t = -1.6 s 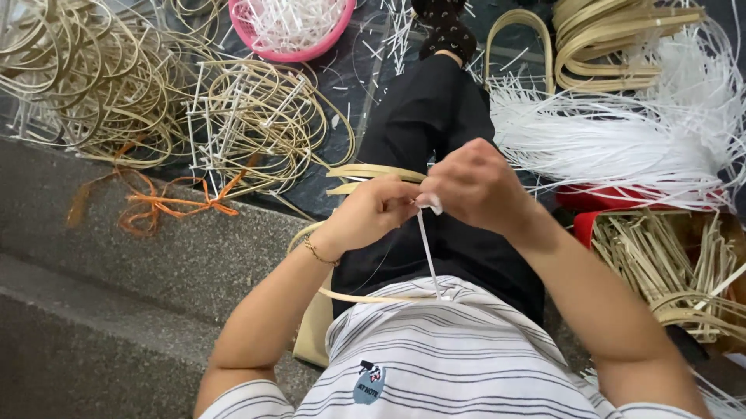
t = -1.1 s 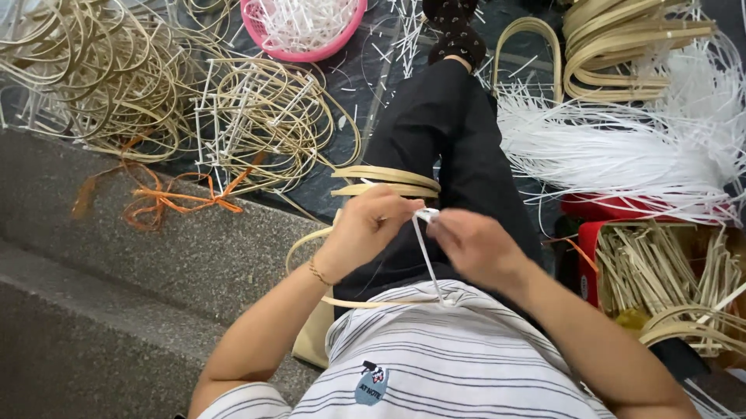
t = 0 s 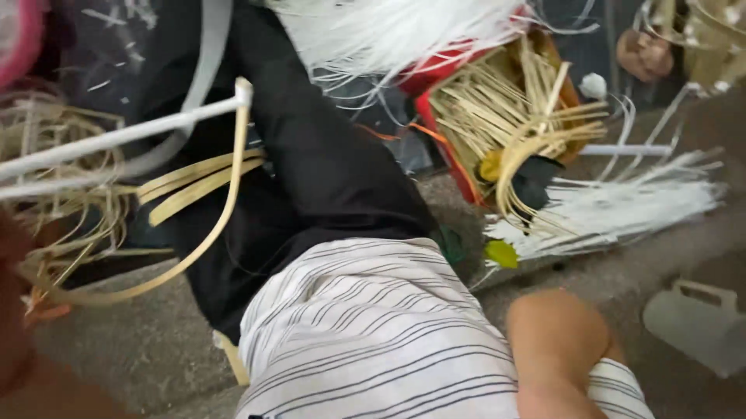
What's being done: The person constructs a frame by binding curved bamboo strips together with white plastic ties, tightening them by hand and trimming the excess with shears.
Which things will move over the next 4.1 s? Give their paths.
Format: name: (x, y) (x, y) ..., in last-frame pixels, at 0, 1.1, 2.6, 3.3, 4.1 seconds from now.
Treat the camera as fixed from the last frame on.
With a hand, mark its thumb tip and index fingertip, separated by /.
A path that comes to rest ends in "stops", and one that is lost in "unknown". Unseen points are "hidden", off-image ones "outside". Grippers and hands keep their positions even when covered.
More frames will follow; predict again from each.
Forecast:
bamboo arch frame with white-wrapped crossbar: (140, 204) (191, 90) (162, 148) (27, 259) (27, 259)
green-handled shears: (446, 233) (461, 170) hidden hidden (466, 205)
curved bamboo strip: (196, 171) (196, 171) (196, 171) (165, 186) (157, 326)
white plastic tie strip: (204, 81) (183, 21) hidden hidden hidden
left hand: (54, 208)/(68, 198) (167, 144)/(153, 118) outside (168, 170)/(166, 163) (95, 237)/(85, 234)

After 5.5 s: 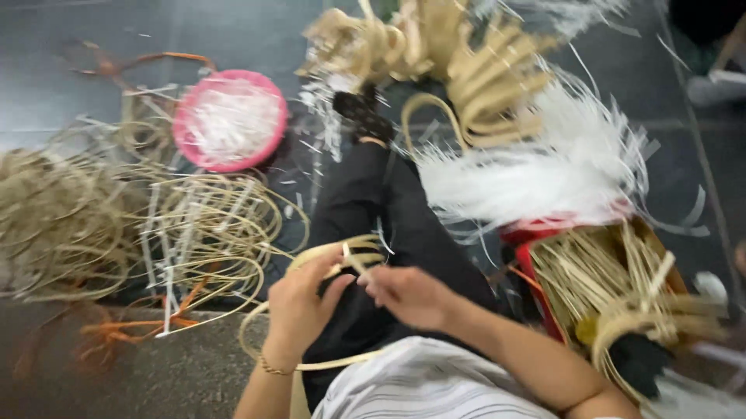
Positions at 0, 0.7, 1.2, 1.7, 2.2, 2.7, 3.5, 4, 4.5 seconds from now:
curved bamboo strip: (245, 332) (234, 339) (232, 333) (234, 337) (230, 360) (213, 331) (227, 337) (226, 333) (241, 318)
short bamboo stick with bent ends: (359, 267) (357, 287) (391, 231) (390, 245) (392, 291) (372, 305) (362, 316) stops
left hand: (349, 279)/(335, 246) (347, 292)/(343, 280) (379, 314)/(355, 300) (371, 293)/(345, 285) (254, 274)/(262, 265) (288, 266)/(294, 254) (352, 284)/(355, 278) (357, 284)/(358, 275) (353, 289)/(354, 274)
right hand: (377, 285)/(367, 283) (376, 296)/(361, 284) (394, 212)/(386, 231) (421, 214)/(401, 230) (385, 295)/(382, 295) (364, 309)/(364, 311) (365, 293)/(367, 283) (363, 284)/(369, 279) (369, 288)/(371, 280)

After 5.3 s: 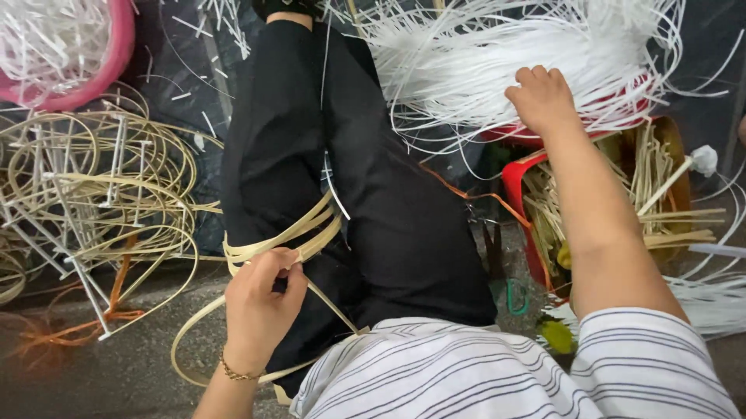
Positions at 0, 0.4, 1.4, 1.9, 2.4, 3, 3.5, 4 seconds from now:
curved bamboo strip: (177, 349) (162, 366) (143, 407) (138, 405) (139, 406) (142, 407) (148, 399) (152, 410)
short bamboo stick with bent ends: (330, 303) (330, 301) (309, 330) (306, 334) (307, 339) (315, 337) (320, 327) (325, 341)
long white plastic tie strip: hidden hidden (363, 145) (269, 191) (254, 164) (241, 193) (285, 171) (272, 162)
left hand: (297, 264)/(290, 259) (301, 268)/(295, 264) (287, 287)/(280, 286) (296, 293)/(284, 286) (300, 295)/(290, 287) (307, 292)/(306, 285) (321, 282)/(308, 281) (329, 292)/(310, 302)
right hand: (520, 95)/(510, 92) (426, 45)/(419, 63) (508, 140)/(500, 144) (330, 289)/(321, 294) (316, 260)/(310, 256) (331, 276)/(344, 274) (322, 278)/(320, 258) (292, 238)/(308, 231)

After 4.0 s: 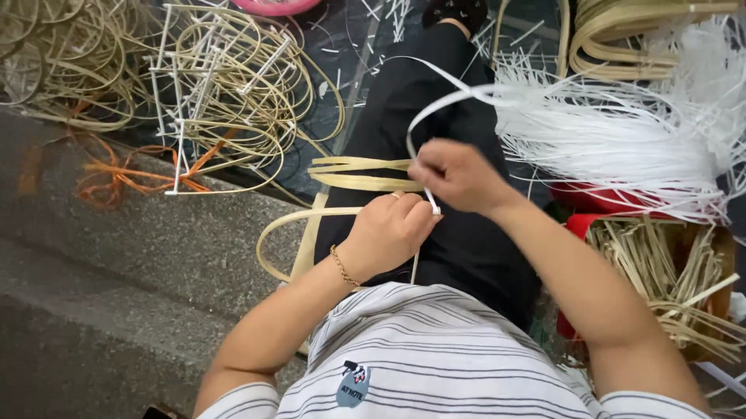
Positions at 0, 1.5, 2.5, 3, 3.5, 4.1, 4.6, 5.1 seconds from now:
curved bamboo strip: (261, 242) (261, 240) (259, 236) (281, 275) (258, 238) stops
short bamboo stick with bent ends: (416, 256) (419, 242) (414, 243) (408, 239) (411, 236) stops
long white plastic tie strip: (449, 99) (439, 98) (446, 115) (437, 112) (499, 182) (442, 133) (441, 138) (485, 150)
left hand: (439, 217)/(421, 218) (425, 217)/(427, 210) (414, 217)/(418, 207) (407, 200)/(413, 192) (418, 198)/(409, 191) (412, 192)/(397, 189) (410, 200)/(392, 188) (410, 204)/(394, 195)
right hand: (415, 172)/(428, 174) (437, 190)/(442, 195) (406, 217)/(400, 221) (403, 215)/(406, 218) (655, 147)/(639, 156) (423, 171)/(427, 195) (417, 185)/(433, 204) (402, 185)/(423, 208)

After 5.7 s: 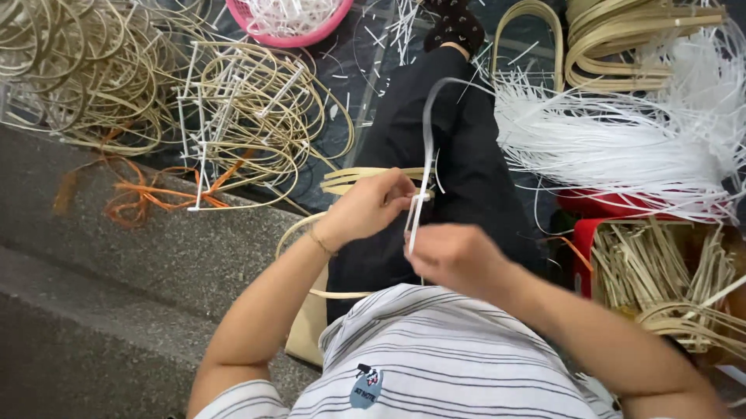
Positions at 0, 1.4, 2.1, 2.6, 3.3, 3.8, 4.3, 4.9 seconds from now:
curved bamboo strip: (281, 247) (278, 252) (314, 293) (308, 304) (293, 259) (379, 287) (329, 275) (331, 276)
short bamboo stick with bent ends: (420, 242) (413, 246) (478, 208) (478, 225) (414, 138) (487, 264) (496, 218) (487, 221)
long white plastic tie strip: (428, 145) (459, 243) (446, 102) (472, 190) (500, 174) (436, 218) (442, 240) (457, 239)
left hand: (406, 203)/(409, 193) (408, 216)/(404, 200) (418, 164)/(422, 166) (405, 181)/(420, 182) (348, 144)/(333, 152) (418, 242)/(406, 228) (424, 204)/(417, 197) (432, 210)/(421, 201)
right hand: (412, 254)/(413, 247) (500, 168)/(486, 170) (448, 134)/(424, 153) (435, 230)/(421, 231) (682, 201)/(665, 204) (418, 199)/(407, 211) (459, 258)/(454, 266) (483, 262)/(464, 264)

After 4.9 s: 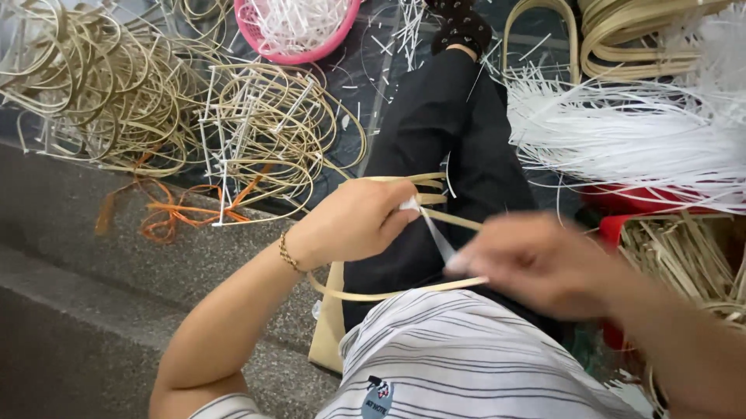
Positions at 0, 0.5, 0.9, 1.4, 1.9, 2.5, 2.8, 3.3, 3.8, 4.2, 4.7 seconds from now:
curved bamboo strip: (319, 287) (322, 286) (325, 282) (326, 281) (317, 269) (345, 282) (348, 284) (334, 286) (326, 286) stops
short bamboo stick with bent ends: (472, 225) (476, 231) (482, 269) (484, 277) (466, 232) (470, 278) (464, 265) (485, 275) (471, 248) (462, 210) (471, 217)
long white plastic tie strip: (443, 244) (461, 218) (443, 188) (439, 201) (413, 227) (434, 221) (432, 217) (436, 211) (428, 241) (439, 227) (445, 231)
left hand: (415, 217)/(405, 209) (419, 225)/(405, 218) (416, 242)/(410, 234) (416, 243)/(411, 236) (406, 201)/(412, 194) (409, 256)/(401, 243) (405, 250)/(395, 247) (419, 256)/(401, 246) (422, 236)/(420, 228) (413, 202)/(403, 197) (421, 219)/(408, 215)
right hand: (471, 267)/(455, 269) (485, 231)/(468, 232) (451, 185)/(441, 198) (443, 210)/(433, 216) (431, 275)/(419, 263) (438, 220)/(418, 198) (440, 215)/(443, 228) (445, 197)/(439, 200) (430, 267)/(423, 269) (465, 256)/(448, 250) (469, 249)/(452, 240)

